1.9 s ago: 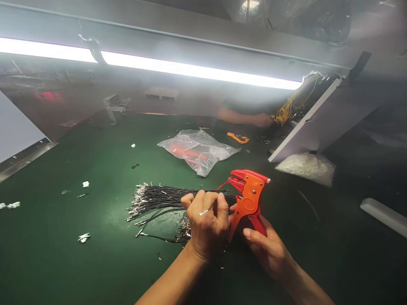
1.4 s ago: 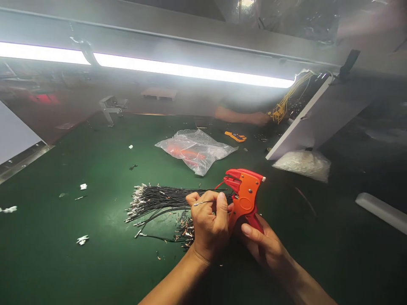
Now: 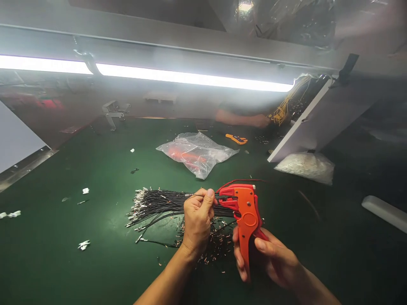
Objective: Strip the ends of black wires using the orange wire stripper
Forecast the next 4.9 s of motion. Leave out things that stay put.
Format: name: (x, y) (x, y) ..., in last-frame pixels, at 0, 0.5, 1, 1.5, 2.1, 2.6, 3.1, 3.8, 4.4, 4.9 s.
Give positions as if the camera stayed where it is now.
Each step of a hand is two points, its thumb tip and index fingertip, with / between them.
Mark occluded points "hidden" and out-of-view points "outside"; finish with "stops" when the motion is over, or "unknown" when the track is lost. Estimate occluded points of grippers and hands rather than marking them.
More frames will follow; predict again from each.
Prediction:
orange wire stripper: (249, 218) (247, 219) (247, 221) (251, 220) (251, 210) (256, 197) (249, 194) (264, 189) (254, 209) (250, 208)
short black wire with metal terminal: (209, 196) (202, 196) (202, 199) (204, 199) (203, 196) (200, 203) (228, 212) (224, 218) (220, 224) (219, 250)
left hand: (215, 189)/(212, 207) (213, 187)/(210, 207) (215, 190)/(214, 209) (220, 192)/(217, 213) (206, 189)/(208, 203) (209, 197)/(212, 207) (226, 209)/(230, 224) (224, 209)/(231, 220) (219, 208)/(223, 224) (216, 226)/(221, 241)
right hand: (255, 241)/(236, 243) (253, 241)/(235, 244) (254, 245)/(235, 245) (253, 238)/(244, 251) (260, 226)/(240, 231) (254, 210)/(265, 186) (247, 215)/(237, 212) (254, 207)/(247, 204) (258, 243)/(239, 216) (248, 235)/(243, 237)

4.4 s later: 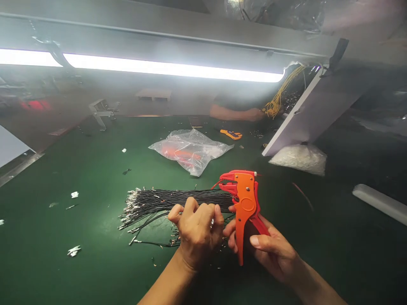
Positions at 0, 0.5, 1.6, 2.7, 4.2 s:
orange wire stripper: (247, 205) (243, 205) (223, 249) (220, 250) (241, 247)
short black wire with metal terminal: (212, 223) (209, 251) (185, 291) outside (209, 261)
left hand: (212, 207)/(215, 223) (207, 226)/(212, 242) (180, 259)/(188, 267) (191, 275)/outside (200, 264)/(204, 287)
right hand: (251, 240)/(232, 213) (241, 232)/(236, 235) (245, 299)/(211, 271) (228, 298)/(217, 300) (252, 291)/(221, 275)

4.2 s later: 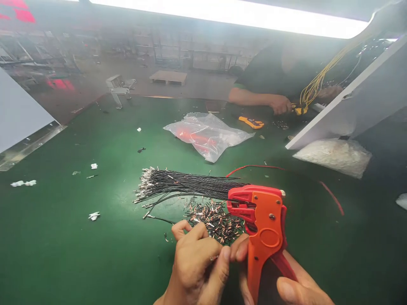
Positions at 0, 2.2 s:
short black wire with metal terminal: (226, 247) (197, 212)
left hand: (215, 247)/(219, 270) (203, 216)/(205, 221)

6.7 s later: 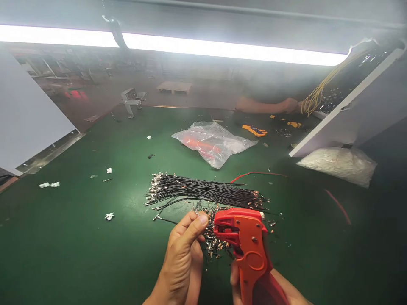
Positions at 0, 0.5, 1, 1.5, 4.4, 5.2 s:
orange wire stripper: (254, 258) (254, 260) (258, 257) (266, 246) (260, 237) (265, 219)
short black wire with metal terminal: (206, 217) (205, 219) (205, 220) (191, 216) hidden (239, 258)
left hand: (204, 215)/(203, 220) (209, 216)/(207, 223) (205, 219)/(208, 225) (197, 211)/(196, 224) (245, 259)/(240, 285) (236, 255)/(247, 257)
right hand: outside/(232, 285) outside/(235, 289) outside/(249, 298) (292, 300)/(237, 254) (258, 274)/(246, 266) (263, 254)/(257, 260)

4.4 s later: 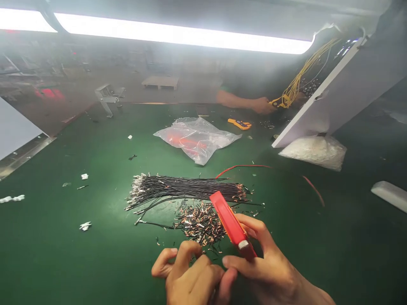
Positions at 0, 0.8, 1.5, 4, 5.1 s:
orange wire stripper: (238, 232) (243, 214) (242, 220) (229, 244) (226, 249)
short black wire with metal terminal: hidden (217, 256) (192, 242) hidden hidden
left hand: (220, 258)/(217, 283) (213, 254)/(225, 254) (178, 241)/(186, 243) unknown
right hand: (237, 268)/(222, 264) (241, 248)/(235, 256) (264, 274)/(225, 235) outside/(215, 260) (225, 304)/(206, 272)

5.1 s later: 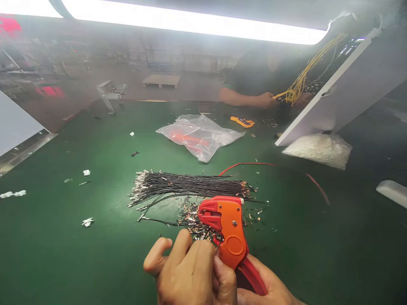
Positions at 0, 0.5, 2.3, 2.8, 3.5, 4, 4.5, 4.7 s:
orange wire stripper: (234, 245) (234, 256) (257, 219) (275, 221) (260, 203) (247, 212) (242, 225) (247, 221)
short black wire with metal terminal: hidden hidden hidden (245, 256) (225, 246) (220, 239) (229, 253) (226, 251)
right hand: (235, 301)/(213, 268) (231, 302)/(211, 278) (252, 249)/(239, 238) (263, 256)/(246, 239) (266, 223)/(258, 208) (262, 234)/(252, 221) (252, 267)/(236, 255) (261, 274)/(240, 256)

